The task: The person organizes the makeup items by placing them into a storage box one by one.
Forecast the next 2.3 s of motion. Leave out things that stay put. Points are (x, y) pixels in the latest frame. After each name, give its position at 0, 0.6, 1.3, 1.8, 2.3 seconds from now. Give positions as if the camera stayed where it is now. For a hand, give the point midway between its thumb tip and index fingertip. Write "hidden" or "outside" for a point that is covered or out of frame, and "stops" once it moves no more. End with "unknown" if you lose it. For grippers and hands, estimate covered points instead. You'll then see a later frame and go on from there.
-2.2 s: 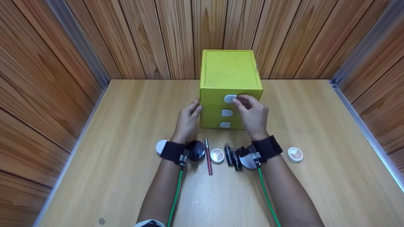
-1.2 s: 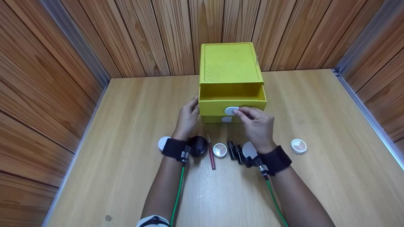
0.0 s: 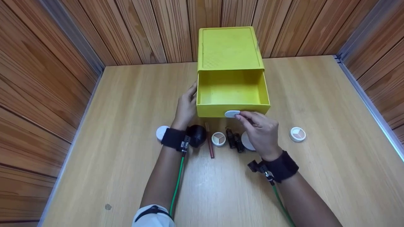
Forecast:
right hand: (241, 116) (280, 127) (266, 137) (275, 137) (281, 133)

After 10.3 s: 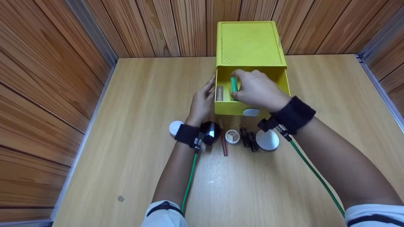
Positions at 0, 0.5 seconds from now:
right hand: (234, 86) (229, 94)

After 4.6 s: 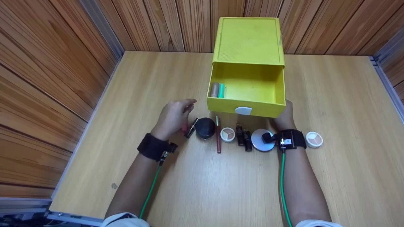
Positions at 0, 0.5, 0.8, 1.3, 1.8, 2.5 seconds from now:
pink lip balm tube: (185, 126) (185, 126) (184, 125) (186, 113) (188, 96) (206, 71)
left hand: (197, 105) (192, 112) (193, 117) (192, 102) (194, 86) (210, 59)

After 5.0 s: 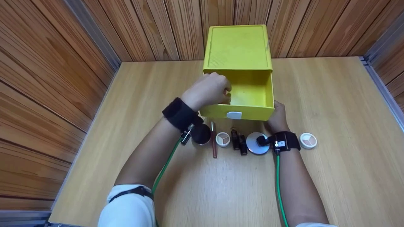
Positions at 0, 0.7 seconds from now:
left hand: (229, 99) (225, 79)

